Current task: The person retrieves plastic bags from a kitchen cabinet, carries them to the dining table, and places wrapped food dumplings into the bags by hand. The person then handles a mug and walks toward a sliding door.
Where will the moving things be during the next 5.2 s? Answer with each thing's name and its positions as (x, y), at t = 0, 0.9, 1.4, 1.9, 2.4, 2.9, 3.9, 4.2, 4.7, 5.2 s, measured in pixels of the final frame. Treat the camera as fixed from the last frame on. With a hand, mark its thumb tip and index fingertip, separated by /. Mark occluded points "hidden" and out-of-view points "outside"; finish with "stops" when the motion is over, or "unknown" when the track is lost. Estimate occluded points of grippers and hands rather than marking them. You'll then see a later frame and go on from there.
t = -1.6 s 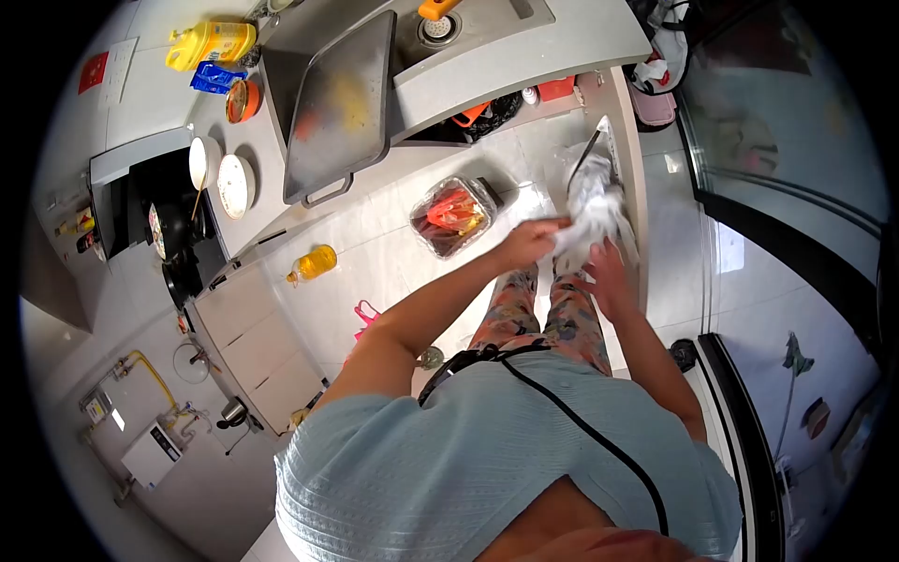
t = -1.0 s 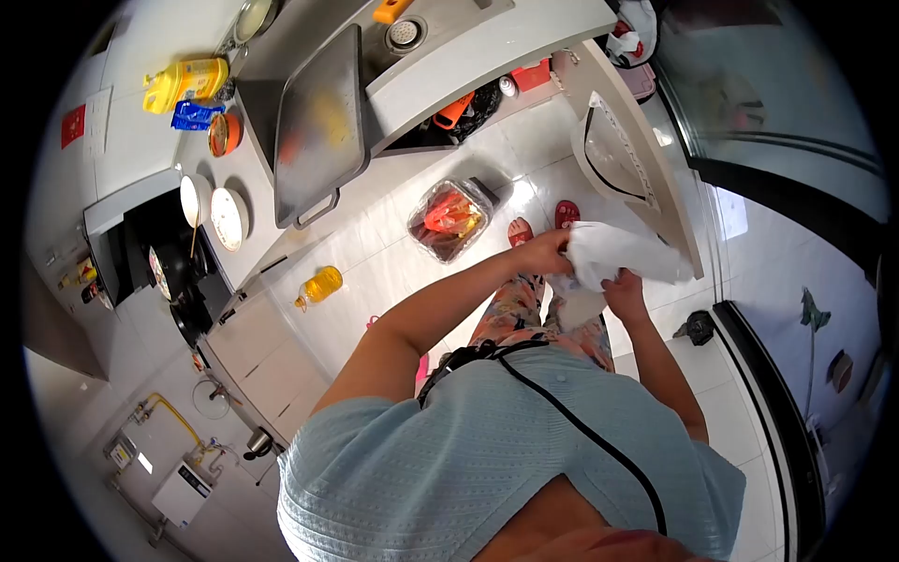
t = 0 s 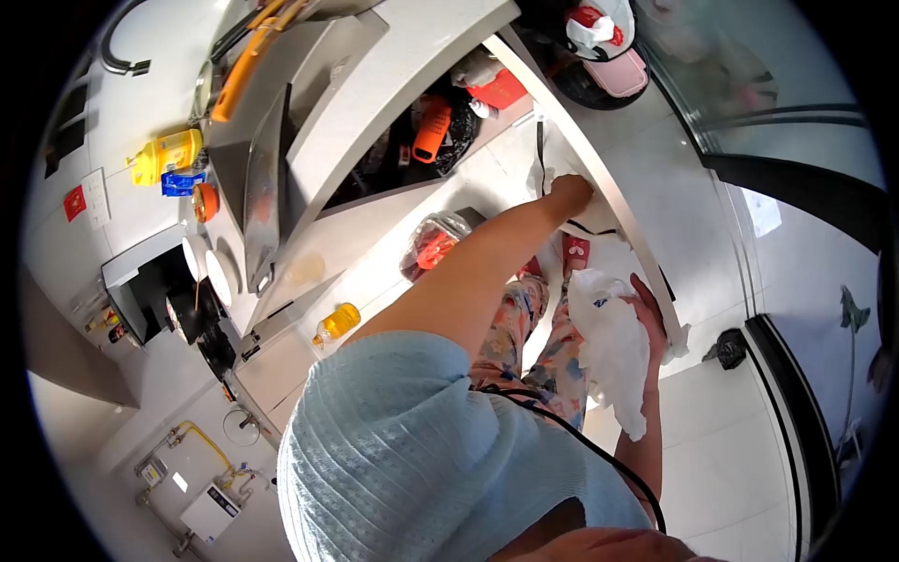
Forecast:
white plastic bag: (611, 341) (566, 254) (568, 194) (546, 179) (579, 172) (556, 180) (542, 172) (545, 182) stops
bunch of translucent plastic bags: hidden (421, 188) (432, 239) (449, 260) (462, 252) (539, 273) (512, 280) (461, 264) (359, 336) (323, 385)
beige cabinet door: (597, 183) (597, 183) (597, 183) (597, 183) (597, 183) (597, 183) (597, 183) (597, 183) (586, 170) (467, 167)
left hand: (582, 196)/(581, 194) (408, 202)/(414, 191) (414, 244)/(429, 229) (422, 271)/(433, 262) (444, 264)/(446, 263) (555, 257)/(557, 243) (510, 258)/(518, 236) (447, 275)/(457, 271) (350, 344)/(367, 331) (316, 388)/(325, 379)
right hand: (618, 318)/(624, 298) (578, 255)/(584, 231) (562, 174)/(570, 169) (570, 172)/(565, 162) (568, 179)/(579, 176) (574, 223)/(580, 215) (540, 189)/(544, 192) (528, 226)/(534, 202) (592, 290)/(610, 274) (394, 309)/(402, 256)

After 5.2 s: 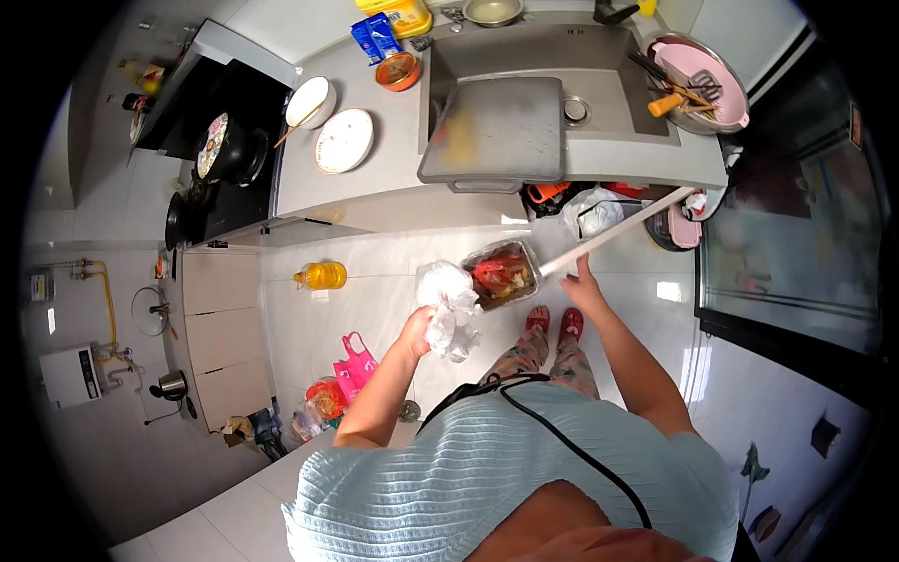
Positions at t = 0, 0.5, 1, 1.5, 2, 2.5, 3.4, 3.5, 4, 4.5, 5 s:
bunch of translucent plastic bags: (448, 308) (437, 322) (551, 280) (718, 424) (738, 489) (765, 486) (827, 475) (833, 472) hidden hidden hidden
beige cabinet door: (618, 229) (627, 210) (629, 204) (629, 204) (629, 204) (629, 204) hidden hidden hidden hidden hidden
left hand: (440, 307)/(452, 304) (426, 324)/(440, 319) (535, 286)/(540, 275) (702, 426)/(715, 419) (746, 476)/(750, 470) (804, 396)/(809, 392) (795, 385)/(793, 378) (797, 387)/(795, 381) (848, 387)/(845, 384) unknown
right hand: (563, 281)/(588, 252) (538, 206)/(557, 182) (584, 294)/(558, 286) (715, 431)/(718, 421) (735, 502)/(741, 491) (767, 491)/(769, 485) (826, 479)/(827, 474) (831, 477)/(833, 472) unknown

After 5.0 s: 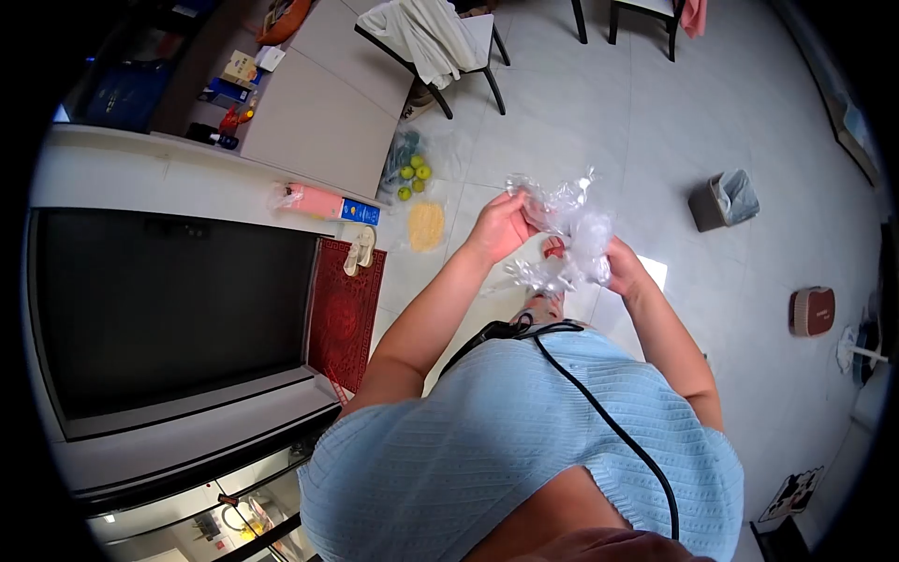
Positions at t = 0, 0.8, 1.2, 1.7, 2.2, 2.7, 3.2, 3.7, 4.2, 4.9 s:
bunch of translucent plastic bags: (576, 239) (568, 13) outside outside outside outside outside outside outside outside
clear plastic bag: hidden (541, 17) outside outside outside outside stops
left hand: (520, 189)/(532, 187) outside/(540, 2) outside outside outside outside outside outside outside outside
right hand: (592, 237)/(574, 229) outside outside outside outside outside outside outside outside unknown

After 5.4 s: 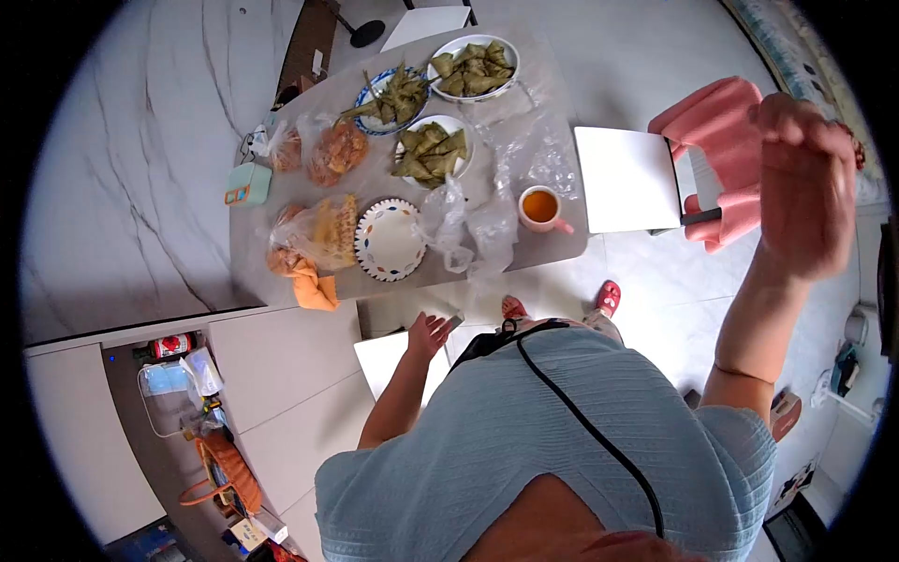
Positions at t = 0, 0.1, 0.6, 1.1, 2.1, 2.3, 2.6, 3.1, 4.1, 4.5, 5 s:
clear plastic bag: (538, 152) (538, 152) (538, 152) (538, 152) (538, 152) (538, 152) (538, 152) (538, 152) (542, 136) (550, 78) (523, 88)
white chair with pink cloth: (667, 176) (667, 176) (688, 176) (686, 172) (693, 139) (693, 132) (690, 125) (675, 94) (666, 79) (583, 20) (583, 20)
left hand: (421, 312)/(436, 317) (432, 322)/(446, 326) (532, 338)/(534, 345) (563, 302)/(563, 308) (618, 251)/(613, 257) (622, 261)/(618, 267) (630, 277)/(627, 283) (624, 273)/(624, 276) (517, 126)/(510, 122) (538, 72)/(536, 72) (531, 69)/(530, 78)
right hand: (831, 171)/(799, 120) (844, 154)/(823, 116) (784, 168)/(789, 159) (771, 154)/(769, 154) (765, 117)/(751, 115) (762, 110)/(749, 111) (758, 105)/(746, 104) (742, 57)/(731, 60) (689, 63)/(681, 48) (620, 61)/(607, 56) (533, 59)/(536, 68)

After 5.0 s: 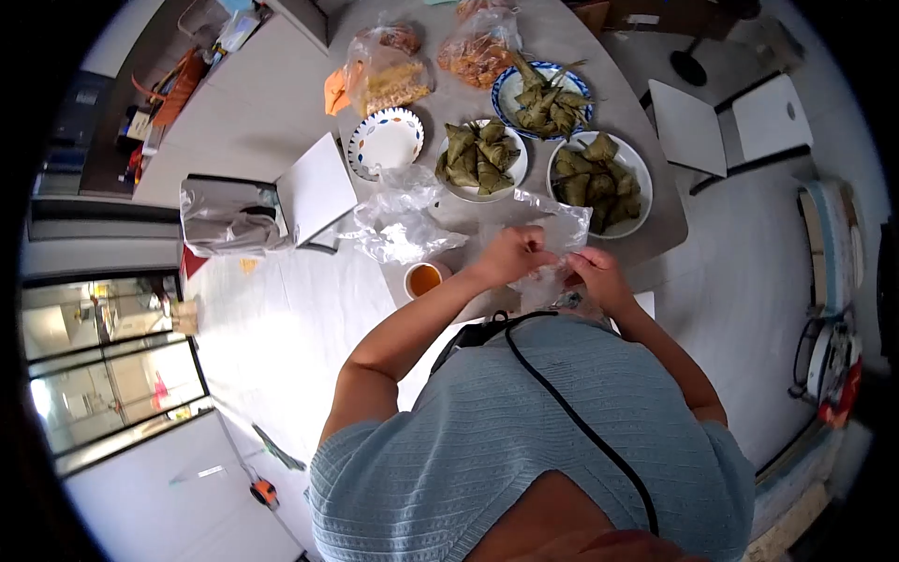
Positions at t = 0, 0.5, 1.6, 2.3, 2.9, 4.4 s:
clear plastic bag: (545, 246) (571, 225) (673, 125) (635, 154) stops
large white bowl of wrapped dumplings: (600, 184) (600, 184) (601, 185) (565, 215) stops
leaf-wrapped dumpling: (601, 148) (601, 148) (601, 148) (601, 148) (558, 156) (567, 188)
leaf-wrapped dumpling: hidden hidden (679, 197) (679, 197) (679, 197) (627, 223)
left hand: (550, 257)/(537, 256) (466, 228)/(469, 228) (575, 217)/(574, 220) (543, 227)/(523, 220) (575, 162)/(564, 155) (606, 244)/(582, 232)
right hand: (572, 257)/(563, 261) (649, 182)/(656, 194) (731, 147)/(718, 141) (678, 160)/(669, 161) (677, 158)/(669, 155) (679, 158)/(670, 152)

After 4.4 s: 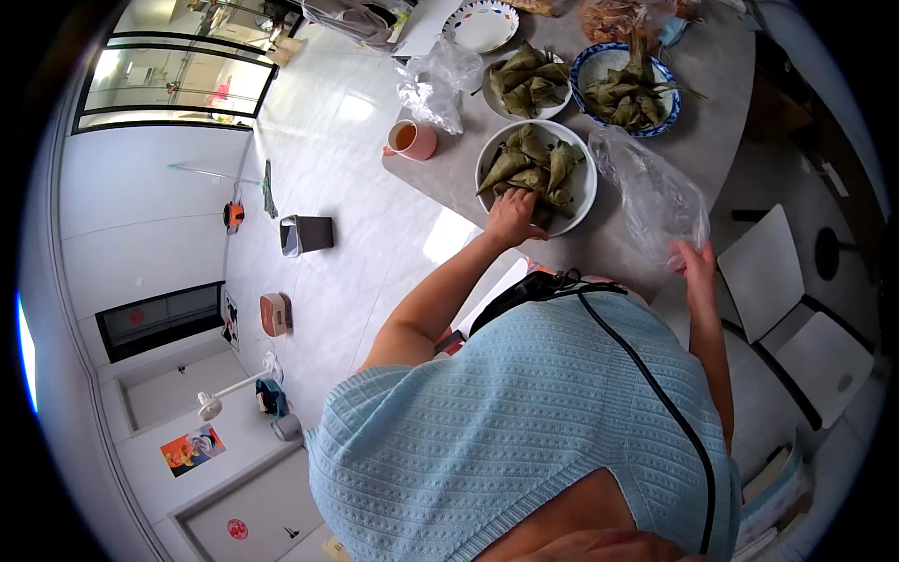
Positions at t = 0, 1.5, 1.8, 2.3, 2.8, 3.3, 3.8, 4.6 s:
clear plastic bag: (652, 194) (662, 210) (666, 204) (668, 198) (663, 187) (657, 196) (656, 182) (672, 201)
leaf-wrapped dumpling: (538, 214) (638, 171) (645, 204) (655, 194) stops
leaf-wrapped dumpling: hidden hidden hidden hidden (614, 100) (618, 95) (591, 55) (640, 177)
left hand: (541, 229)/(533, 201) (634, 194)/(638, 167) (629, 207)/(642, 187) (638, 185)/(647, 179) (629, 210)/(633, 207) (616, 107)/(616, 94) (599, 60)/(599, 57) (627, 159)/(632, 156)
right hand: (683, 241)/(685, 230) (679, 236)/(676, 229) (696, 232)/(685, 233) (688, 235)/(685, 231) (710, 205)/(712, 206) (708, 215)/(714, 210) (708, 204)/(720, 184) (699, 225)/(722, 199)

